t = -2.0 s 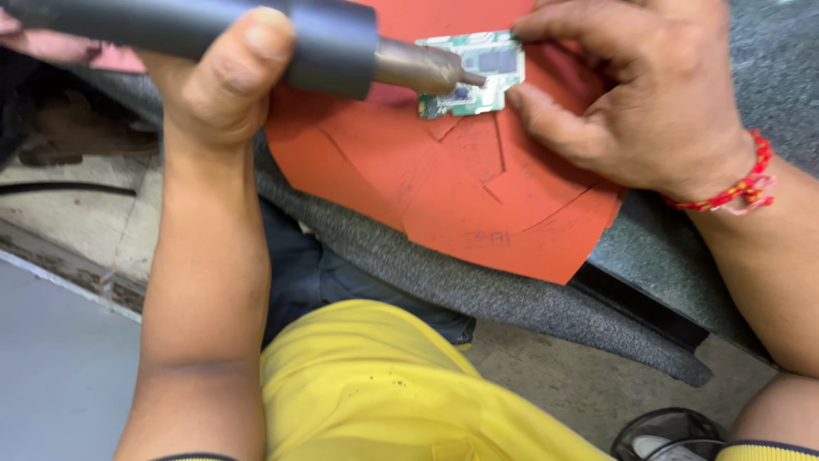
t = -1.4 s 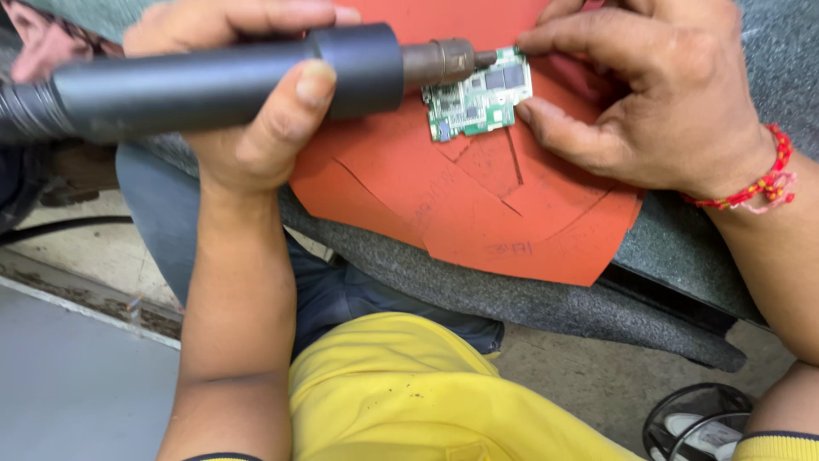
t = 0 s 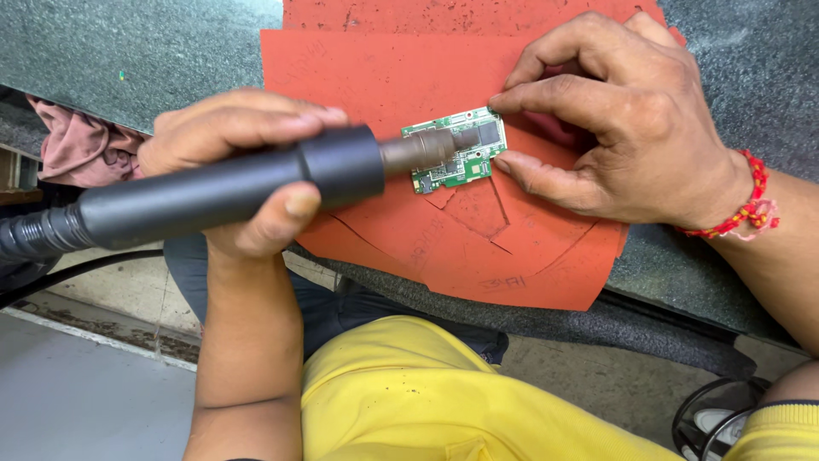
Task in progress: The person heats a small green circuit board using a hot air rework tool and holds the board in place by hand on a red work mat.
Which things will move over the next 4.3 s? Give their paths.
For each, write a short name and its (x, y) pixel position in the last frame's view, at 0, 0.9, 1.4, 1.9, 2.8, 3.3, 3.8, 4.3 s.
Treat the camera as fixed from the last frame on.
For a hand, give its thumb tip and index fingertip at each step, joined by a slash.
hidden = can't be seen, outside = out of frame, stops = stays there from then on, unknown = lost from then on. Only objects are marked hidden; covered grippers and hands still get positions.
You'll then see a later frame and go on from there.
black hot air rework tool: (262, 183) (276, 195) (286, 192) (286, 177) (293, 190) (290, 184) (269, 170) (253, 170)
small green circuit board: (454, 150) (454, 153) (451, 157) (459, 150) (463, 129) (459, 133) (449, 130) (442, 140)
left hand: (314, 194)/(309, 117) (330, 206)/(319, 129) (341, 212)/(327, 131) (347, 204)/(329, 121) (345, 212)/(329, 140) (339, 204)/(326, 131) (322, 189)/(304, 118) (304, 180)/(292, 113)
right hand: (507, 162)/(507, 109) (509, 165)/(506, 110) (505, 168)/(504, 116) (510, 165)/(499, 103) (510, 146)/(506, 85) (505, 147)/(502, 91) (496, 142)/(490, 92) (487, 151)/(485, 96)

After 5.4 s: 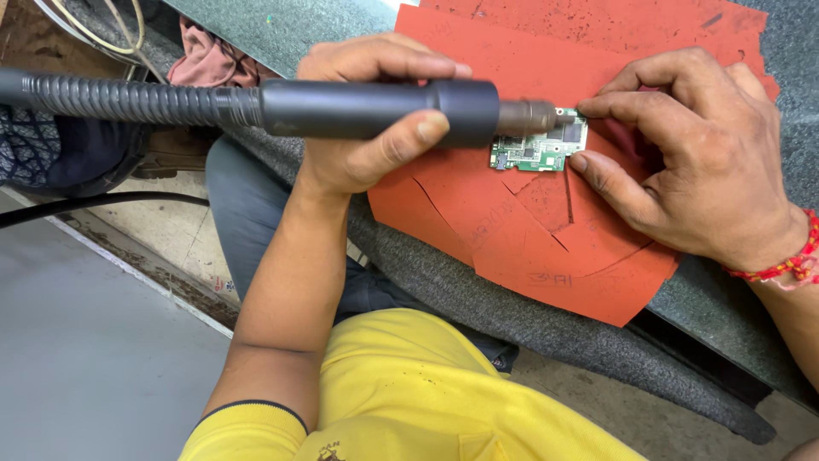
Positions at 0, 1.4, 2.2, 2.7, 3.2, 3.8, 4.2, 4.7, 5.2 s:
black hot air rework tool: (397, 110) (385, 89) (425, 65) (423, 78) outside outside (598, 8) (592, 19) (585, 47)
small green circuit board: (539, 140) (538, 124) (562, 112) (561, 130) (547, 138) (572, 160) (572, 158) (567, 161) (564, 159)
left hand: (437, 118)/(443, 73) (422, 93)/(426, 41) (458, 78)/(448, 42) (496, 104)/(493, 54) outside (627, 39)/(617, 16) (645, 61)/(609, 50) (633, 88)/(609, 56) (630, 119)/(615, 85)
right hand: (576, 158)/(590, 109) (582, 152)/(610, 112) (587, 153)/(625, 107) (591, 160)/(630, 119) (589, 166)/(620, 132) (604, 188)/(631, 142) (603, 185)/(624, 146) (600, 187)/(622, 149) (595, 187)/(615, 147)

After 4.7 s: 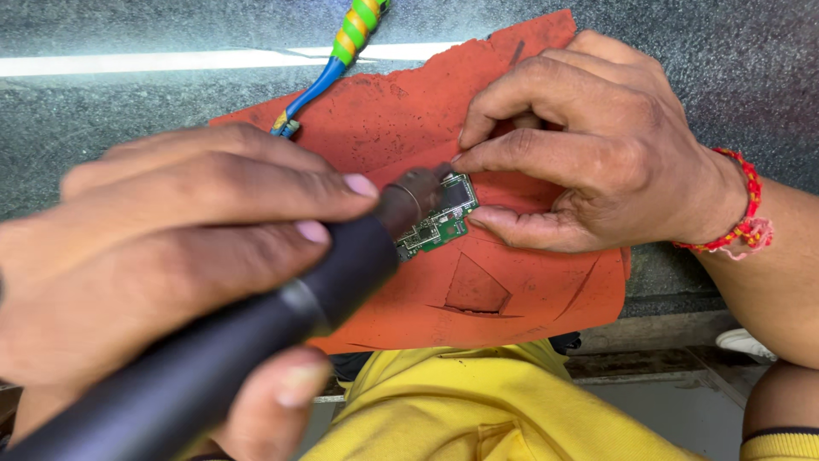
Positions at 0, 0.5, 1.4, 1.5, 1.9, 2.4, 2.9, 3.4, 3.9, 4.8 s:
black hot air rework tool: (237, 343) (273, 335) (310, 354) (307, 353) (276, 343) (281, 338) (282, 332) (288, 350) (318, 347) (112, 338)
small green circuit board: (429, 215) (425, 213) (423, 211) (423, 212) (423, 214) (422, 214) (420, 216) (415, 215) (415, 219) (446, 167)
left hand: (356, 383)/(323, 271) (386, 401)/(364, 276) (376, 396)/(366, 280) (372, 391)/(365, 274) (364, 395)/(355, 272) (353, 395)/(344, 274) (359, 381)/(349, 274) (355, 363)/(344, 272) (355, 369)/(343, 280) (231, 430)/(229, 335)
right hand: (483, 207)/(474, 164) (480, 209)/(467, 163) (475, 207)/(467, 165) (477, 208)/(467, 166) (480, 209)/(466, 169) (476, 209)/(465, 169) (474, 209)/(464, 172) (476, 210)/(458, 171) (476, 213)/(459, 172) (501, 173)/(483, 110)

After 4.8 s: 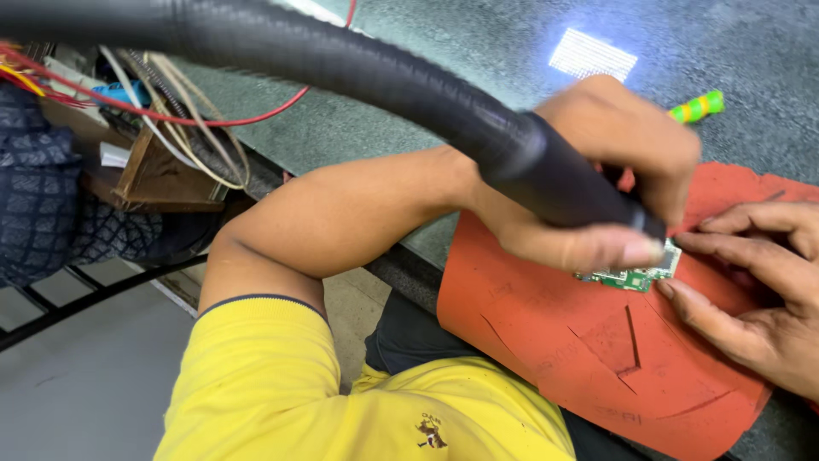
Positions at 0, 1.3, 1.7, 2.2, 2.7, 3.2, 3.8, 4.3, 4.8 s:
black hot air rework tool: (569, 186) (552, 250) (578, 273) (556, 213) (570, 223) (566, 237) (588, 168) (583, 168) (567, 195)
small green circuit board: (630, 260) (619, 262) (626, 256) (625, 256) (624, 250) (622, 249) stops
left hand: (628, 262)/(625, 225) (593, 230)/(631, 223) (575, 218)/(623, 216) (569, 227)/(611, 227) (594, 248)/(629, 234) (597, 257)/(618, 231) (672, 230)/(674, 182) (668, 228)/(668, 177) (664, 247)/(675, 194)
right hand: (670, 289)/(695, 239) (671, 286)/(685, 248) (666, 285)/(682, 239) (667, 280)/(682, 242) (667, 274)/(682, 237) (666, 273)/(682, 234) (662, 274)/(687, 227) stops

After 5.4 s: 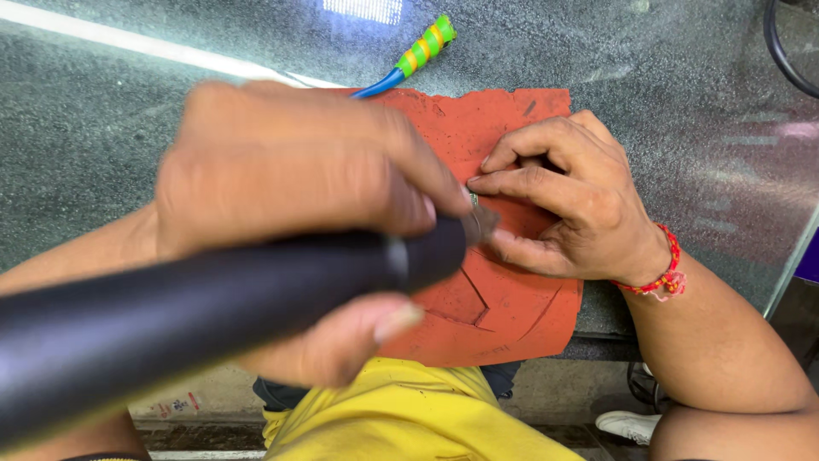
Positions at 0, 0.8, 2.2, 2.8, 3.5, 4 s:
black hot air rework tool: (269, 295) (292, 278) (327, 278) (325, 310) (326, 286) (328, 296)
left hand: (421, 307)/(415, 225) (409, 296)/(394, 231) (417, 293)/(419, 213) (418, 293)/(415, 214) stops

